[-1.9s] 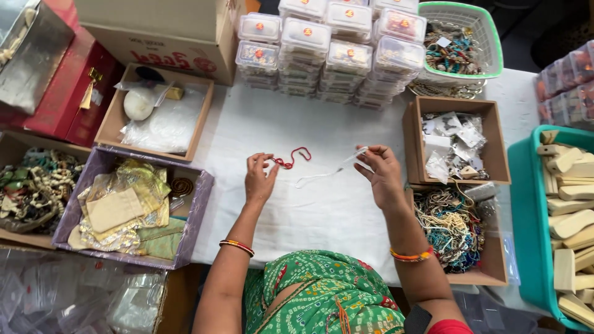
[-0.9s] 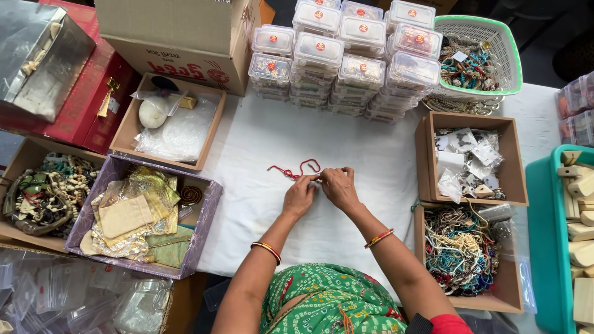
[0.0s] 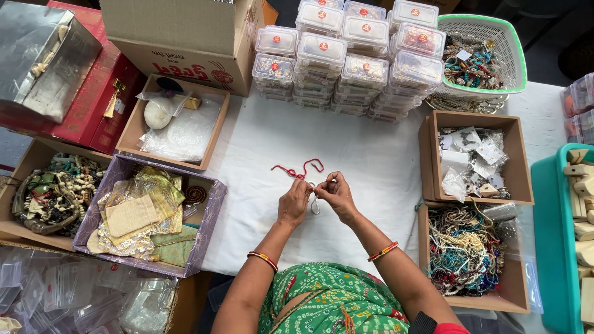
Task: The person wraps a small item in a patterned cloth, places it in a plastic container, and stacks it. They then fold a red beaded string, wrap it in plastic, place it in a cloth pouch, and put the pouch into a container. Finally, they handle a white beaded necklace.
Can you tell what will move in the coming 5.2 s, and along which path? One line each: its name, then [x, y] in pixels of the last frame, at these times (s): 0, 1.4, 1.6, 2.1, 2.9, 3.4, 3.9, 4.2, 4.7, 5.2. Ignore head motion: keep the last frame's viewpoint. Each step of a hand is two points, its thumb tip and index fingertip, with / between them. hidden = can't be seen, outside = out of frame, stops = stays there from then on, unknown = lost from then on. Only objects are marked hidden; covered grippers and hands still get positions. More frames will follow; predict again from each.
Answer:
red beaded string: [299, 172] [296, 181] [308, 175] [326, 179] [312, 180] [317, 178] [306, 183] [314, 177] [324, 178] [332, 181]
white beaded string: [315, 201] [312, 201] [312, 201] [312, 201] [312, 201] [312, 201] [308, 197] [314, 193] [324, 188] [332, 185]
left hand: [311, 187]/[308, 188] [292, 180]/[293, 178] [301, 178]/[298, 177] [322, 189]/[322, 179] [316, 174]/[317, 168] [295, 182]/[292, 184] [280, 183]/[275, 182] [270, 178]/[272, 172] [271, 180]/[270, 179] [272, 196]/[274, 189]
right hand: [317, 188]/[326, 180] [300, 181]/[302, 179] [315, 169]/[314, 170] [336, 167]/[342, 163] [326, 177]/[325, 181] [344, 173]/[344, 173] [333, 195]/[335, 190] [357, 179]/[360, 177] [381, 172]/[382, 169] [396, 167]/[400, 166]

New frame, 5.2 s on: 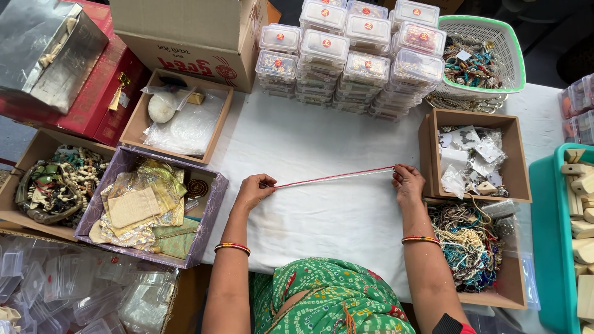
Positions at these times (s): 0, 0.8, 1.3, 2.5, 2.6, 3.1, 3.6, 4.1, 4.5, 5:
white beaded string: [333, 179] [327, 176] [324, 175] [326, 171] [325, 170] [320, 170] [320, 174] [322, 179] [329, 180] [337, 181]
left hand: [274, 190]/[276, 184] [264, 181]/[262, 181] [262, 183]/[261, 180] [262, 183]/[260, 179] [261, 184]/[259, 180] [261, 182]/[260, 179] [261, 182]/[260, 178] [263, 185]/[261, 181] [268, 186]/[265, 183] [288, 194]/[290, 196]
right hand: [397, 165]/[401, 164] [391, 166]/[392, 163] [390, 169]/[391, 166] [266, 203]/[271, 173] [266, 205]/[270, 174] [381, 172]/[384, 162] [396, 177]/[387, 171] [388, 181]/[383, 167] [294, 191]/[279, 174] [295, 188]/[292, 184]

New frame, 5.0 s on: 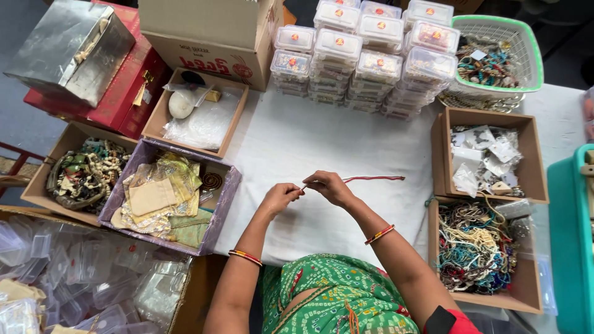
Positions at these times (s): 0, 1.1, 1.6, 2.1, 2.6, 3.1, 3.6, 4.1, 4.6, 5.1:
red beaded string: [349, 180] [332, 180] [326, 183] [337, 185] [328, 180] [338, 188] [339, 184] [334, 186] stops
white beaded string: [349, 179] [331, 177] [333, 180] [334, 183] [336, 182] [338, 180] [340, 179] [336, 183] stops
left hand: [301, 193]/[303, 195] [326, 162]/[332, 163] [326, 179]/[331, 186] [330, 176]/[335, 182] [325, 174]/[325, 179] [340, 182]/[336, 197] [336, 169]/[339, 186] [329, 172]/[334, 180] [330, 174]/[332, 185] [330, 178]/[334, 190]
right hand: [308, 186]/[305, 183] [334, 172]/[329, 179] [327, 182]/[328, 185] [336, 170]/[337, 175] [328, 188]/[327, 184] [342, 185]/[343, 184] [345, 180]/[341, 175] [338, 183]/[339, 179] [334, 187]/[332, 177] [337, 188]/[336, 185]

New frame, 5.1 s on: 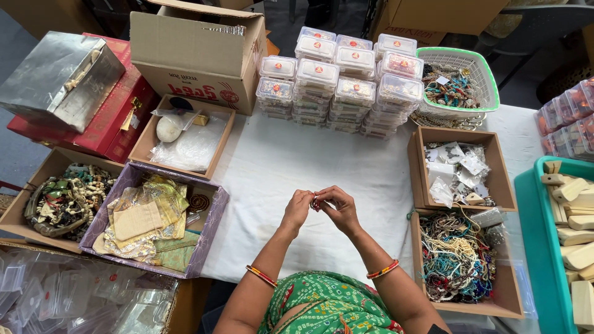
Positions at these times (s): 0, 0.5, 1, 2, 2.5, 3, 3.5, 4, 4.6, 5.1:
red beaded string: [316, 203] [326, 207] [328, 210] [309, 200] [285, 201] [283, 193] [276, 187] [267, 184] [267, 185] [281, 185]
white beaded string: [316, 202] [326, 208] [328, 210] [309, 200] [284, 199] [282, 191] [276, 186] [265, 182] [265, 183] [281, 185]
left hand: [311, 194]/[316, 205] [319, 202]/[320, 202] [325, 200]/[329, 198] [305, 193]/[310, 193] [282, 194]/[282, 191] [280, 188]/[284, 187] [271, 189]/[271, 181] [261, 179]/[258, 171] [262, 178]/[257, 176] [246, 151]/[241, 139]
right hand: [318, 203]/[317, 200] [325, 205]/[323, 203] [328, 205]/[327, 203] [318, 192]/[317, 190] [295, 194]/[291, 192] [291, 186]/[283, 185] [287, 179]/[275, 176] [276, 176]/[266, 177] [276, 178]/[269, 180] [288, 177]/[280, 176]

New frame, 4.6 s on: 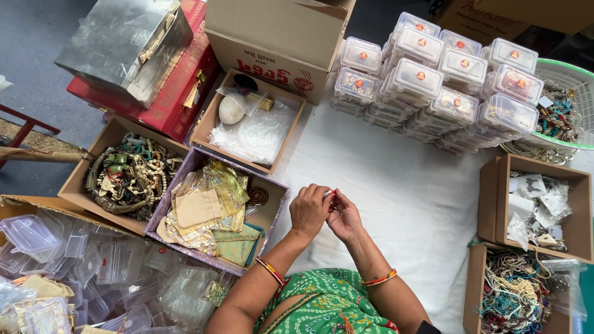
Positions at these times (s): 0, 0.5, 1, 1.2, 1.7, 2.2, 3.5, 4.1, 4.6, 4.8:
red beaded string: [332, 199] [343, 197] [353, 212] [352, 212] [379, 230] [384, 244] [380, 241] [377, 234] stops
white beaded string: [330, 197] [343, 197] [354, 212] [352, 212] [379, 230] [384, 244] [381, 242] [378, 234] stops
small clear plastic bag: hidden hidden [273, 122] [272, 121] [353, 193] [346, 193] [364, 207] [363, 207] [364, 211] [366, 212]
left hand: [333, 194]/[327, 190] [319, 161]/[313, 145] [277, 130]/[274, 127] [270, 119]/[270, 121] [337, 196]/[339, 201] [363, 223]/[359, 214] [366, 232]/[362, 225] [374, 237]/[382, 228] [372, 244]/[382, 230] [371, 245]/[382, 231]
right hand: [339, 190]/[332, 191] [352, 191]/[342, 187] [365, 204]/[356, 199] [363, 206]/[354, 200] [390, 222]/[378, 216] [394, 236]/[382, 231] [390, 233]/[378, 228] [393, 229]/[380, 225] [383, 230]/[375, 223] [378, 234]/[381, 232]

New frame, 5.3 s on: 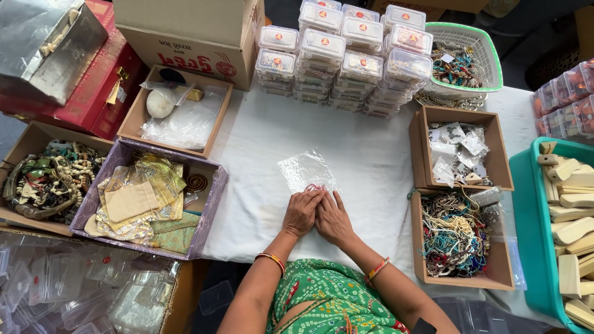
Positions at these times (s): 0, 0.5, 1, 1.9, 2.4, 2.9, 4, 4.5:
red beaded string: [314, 190] [318, 186] [315, 187] [307, 189] [313, 196] [308, 198] [304, 202] [311, 201]
white beaded string: [314, 189] [318, 186] [315, 187] [308, 190] [313, 196] [308, 198] [307, 202] [314, 201]
small clear plastic bag: [307, 173] [309, 177] [326, 184] [314, 186] [319, 189] [313, 195] [320, 202] [321, 201]
left hand: [314, 204]/[322, 191] [320, 210]/[327, 195] [324, 187]/[327, 182] [301, 196]/[306, 178] [303, 188]/[305, 186] [299, 192]/[300, 192] [291, 194]/[296, 195] [314, 216]/[311, 199]
right hand: [314, 212]/[314, 194] [319, 206]/[319, 191] [330, 188]/[335, 185] [324, 191]/[330, 188] [339, 178]/[341, 169] [340, 184]/[349, 166] [343, 203]/[340, 187] [342, 209]/[336, 194]

